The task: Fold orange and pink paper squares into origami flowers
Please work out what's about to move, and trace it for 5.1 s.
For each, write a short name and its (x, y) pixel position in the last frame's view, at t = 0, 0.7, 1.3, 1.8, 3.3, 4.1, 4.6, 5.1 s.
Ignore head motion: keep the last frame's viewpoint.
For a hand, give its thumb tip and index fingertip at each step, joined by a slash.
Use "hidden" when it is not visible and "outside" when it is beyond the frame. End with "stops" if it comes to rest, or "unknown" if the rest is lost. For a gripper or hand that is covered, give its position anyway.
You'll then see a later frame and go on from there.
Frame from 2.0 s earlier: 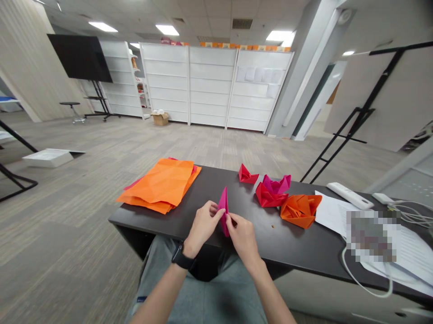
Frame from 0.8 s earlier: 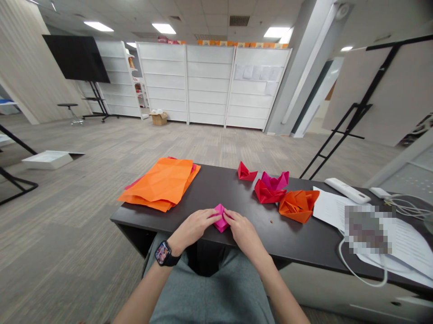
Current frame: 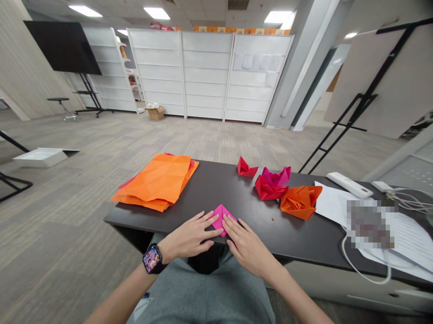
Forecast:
left hand: (211, 244)/(225, 234) (217, 251)/(227, 235) (216, 218)/(214, 212) (217, 211)/(215, 209) (207, 209)/(210, 207) (208, 209)/(213, 210) (207, 210)/(212, 206) (210, 215)/(213, 203)
right hand: (230, 241)/(219, 223) (231, 236)/(220, 224) (230, 217)/(229, 214) (235, 207)/(231, 204) (242, 211)/(239, 211) (240, 210)/(238, 211) (242, 213)/(239, 206) (234, 220)/(235, 204)

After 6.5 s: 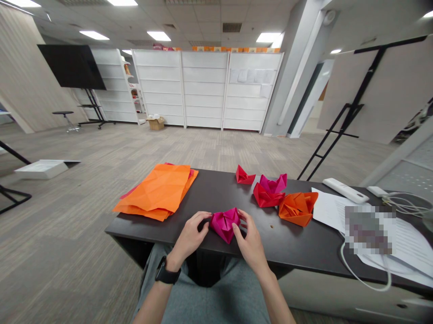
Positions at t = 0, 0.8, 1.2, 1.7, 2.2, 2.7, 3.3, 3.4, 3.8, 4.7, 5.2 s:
left hand: (207, 223)/(215, 218) (209, 220)/(214, 215) (209, 221)/(213, 217) (210, 222)/(216, 222) (208, 220)/(213, 222) (205, 221)/(209, 221) (205, 221)/(210, 221) (202, 220)/(209, 216) (205, 220)/(210, 212) (211, 223)/(214, 206) (208, 221)/(213, 212)
right hand: (235, 224)/(237, 211) (234, 224)/(236, 214) (234, 224)/(237, 212) (228, 235)/(221, 221) (239, 226)/(235, 208) (243, 221)/(239, 222) (242, 227)/(237, 213) (238, 227)/(238, 209) (233, 226)/(237, 209) (233, 223)/(233, 209) (236, 223)/(238, 210)

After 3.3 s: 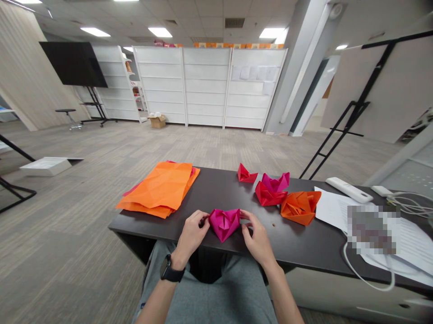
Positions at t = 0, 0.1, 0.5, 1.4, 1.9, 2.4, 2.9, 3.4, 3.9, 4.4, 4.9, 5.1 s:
pink origami paper: (224, 223) (224, 223) (226, 224) (225, 223) (226, 223) (227, 222) (228, 223) (226, 222) (229, 220) (256, 206) stops
left hand: (207, 219)/(212, 219) (204, 217)/(211, 214) (207, 218)/(212, 210) (213, 221)/(216, 204) (210, 219)/(215, 210) (211, 219)/(215, 210) (210, 219)/(216, 209) (202, 216)/(205, 207) stops
right hand: (244, 225)/(239, 211) (240, 226)/(240, 207) (235, 224)/(239, 207) (235, 221)/(235, 207) (238, 221)/(240, 208) (239, 221)/(242, 209) (235, 222)/(242, 205) (247, 220)/(248, 206) (241, 216)/(242, 207) (268, 207)/(272, 203) (259, 205)/(275, 197) (262, 206)/(275, 199)

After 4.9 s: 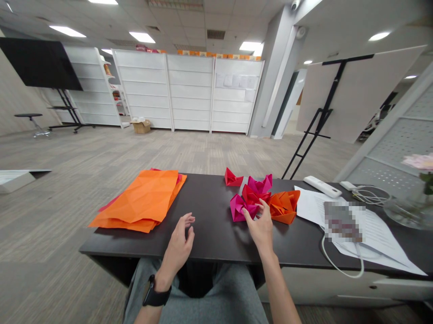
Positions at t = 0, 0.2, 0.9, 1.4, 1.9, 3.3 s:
pink origami paper: (242, 208) (242, 208) (233, 189) (231, 191) stops
left hand: (191, 226)/(192, 215) (191, 226)/(192, 215) (191, 227)/(192, 215) (190, 226)/(192, 215) (192, 228)/(194, 216) (138, 226)/(141, 220)
right hand: (245, 208)/(259, 198) (248, 209)/(259, 200) (241, 190)/(241, 183) (237, 189)/(238, 179) (241, 261)/(239, 240) (225, 268)/(226, 247)

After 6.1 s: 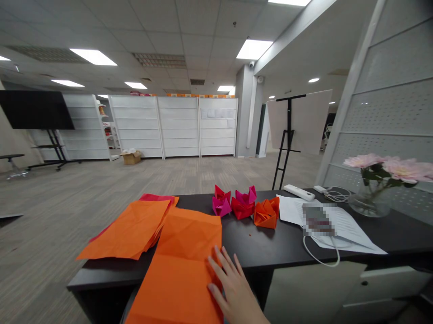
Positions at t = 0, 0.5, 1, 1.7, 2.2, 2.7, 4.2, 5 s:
orange paper sheet: (184, 265) (196, 269) (198, 269) (200, 270) (201, 244) stops
right hand: (210, 285)/(206, 259) (209, 272)/(207, 249) unknown

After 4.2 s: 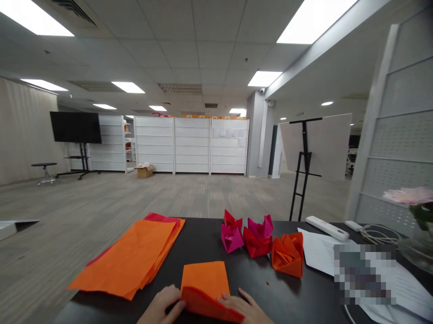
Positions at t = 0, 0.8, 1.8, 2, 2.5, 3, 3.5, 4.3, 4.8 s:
orange paper sheet: (206, 288) (209, 289) (208, 282) (211, 284) (209, 288) (205, 297) (210, 301) (207, 268) (208, 292)
left hand: (184, 304)/(190, 303) (185, 296)/(195, 285) (195, 300)/(203, 291) (197, 315)/(205, 294) outside/(202, 305) outside outside (190, 282)/(196, 283) (184, 323)/(200, 323)
right hand: outside/(217, 313) (235, 302)/(223, 294) (231, 297)/(223, 282) (221, 314)/(209, 298) outside/(224, 300) outside/(228, 296) outside/(229, 307) (229, 275)/(226, 276) (240, 314)/outside

